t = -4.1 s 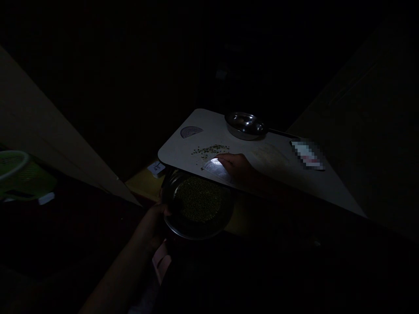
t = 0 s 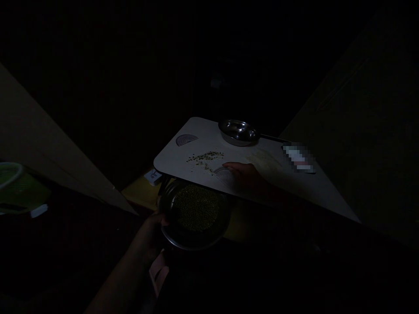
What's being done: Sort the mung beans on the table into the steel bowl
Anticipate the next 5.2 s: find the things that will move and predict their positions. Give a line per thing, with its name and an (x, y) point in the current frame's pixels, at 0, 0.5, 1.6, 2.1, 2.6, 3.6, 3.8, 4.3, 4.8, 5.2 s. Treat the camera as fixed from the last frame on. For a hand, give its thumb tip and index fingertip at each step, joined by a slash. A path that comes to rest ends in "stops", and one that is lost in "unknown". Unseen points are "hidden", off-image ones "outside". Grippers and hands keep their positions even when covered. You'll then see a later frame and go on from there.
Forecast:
clear plastic protractor: (224, 176) (222, 173) (243, 165) (228, 170) (224, 178) (221, 175) (220, 172) (217, 177) (217, 175) (214, 177)
right hand: (229, 168)/(220, 168) (226, 165)/(217, 163) (249, 158)/(241, 156) (235, 161)/(226, 160) (228, 172)/(219, 169) (227, 168)/(218, 165) (225, 165)/(216, 162) (222, 168)/(212, 167) (223, 168)/(213, 166) (219, 169)/(209, 168)

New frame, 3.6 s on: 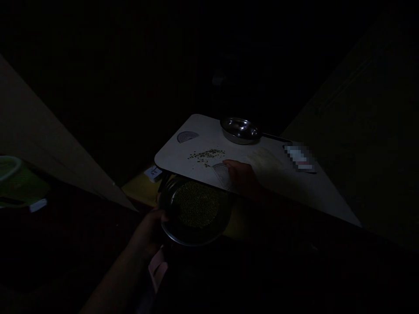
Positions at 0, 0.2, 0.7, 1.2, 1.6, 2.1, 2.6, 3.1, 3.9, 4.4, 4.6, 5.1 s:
clear plastic protractor: (222, 173) (221, 169) (217, 174) (218, 173) (215, 175) (216, 175) (213, 174) (211, 173) (210, 173) (225, 171) (236, 167) (226, 166)
right hand: (228, 166)/(219, 163) (226, 163)/(217, 160) (223, 165)/(213, 164) (223, 165)/(214, 164) (220, 167)/(210, 166) (220, 168)/(210, 167) (218, 167)/(209, 165) (217, 166)/(208, 163) (215, 166)/(206, 163) (233, 163)/(225, 161) (244, 160)/(236, 158) (231, 158)/(223, 154)

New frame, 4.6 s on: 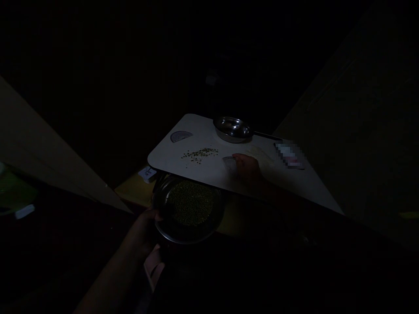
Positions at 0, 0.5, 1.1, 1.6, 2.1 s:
clear plastic protractor: (230, 166) (220, 165) (208, 164) (206, 170) (218, 163)
right hand: (237, 159)/(230, 157) (225, 157)/(216, 153) (209, 154)/(200, 151) (208, 161)/(200, 159) (222, 152)/(214, 151)

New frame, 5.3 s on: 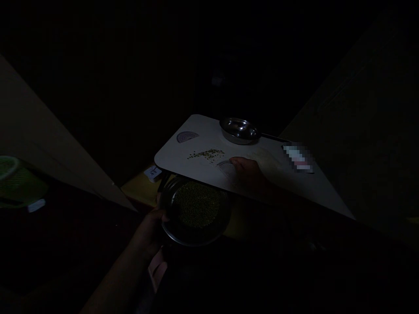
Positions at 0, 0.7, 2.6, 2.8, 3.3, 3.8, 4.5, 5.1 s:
clear plastic protractor: (227, 169) (221, 168) (219, 170) (214, 174) (212, 173) (211, 174) (203, 179) (214, 169)
right hand: (233, 161)/(225, 163) (228, 158)/(220, 159) (222, 158)/(213, 159) (219, 166)/(210, 167) (217, 164)/(210, 164) (216, 166)/(208, 167) (208, 169)/(199, 169) (218, 160)/(209, 158)

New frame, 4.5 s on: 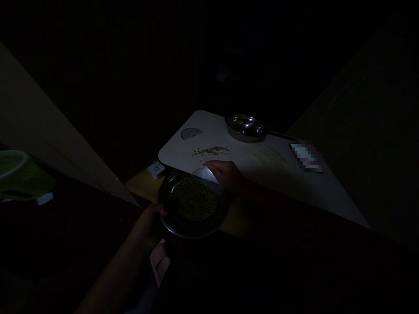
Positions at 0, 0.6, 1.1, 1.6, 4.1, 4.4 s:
clear plastic protractor: (205, 175) (216, 165) (212, 169) (204, 168) (231, 151) (222, 153)
right hand: (210, 165)/(201, 165) (220, 156)/(212, 155) (215, 158)/(207, 157) (207, 162)/(199, 161) (236, 142)/(231, 145) (224, 144)/(217, 146)

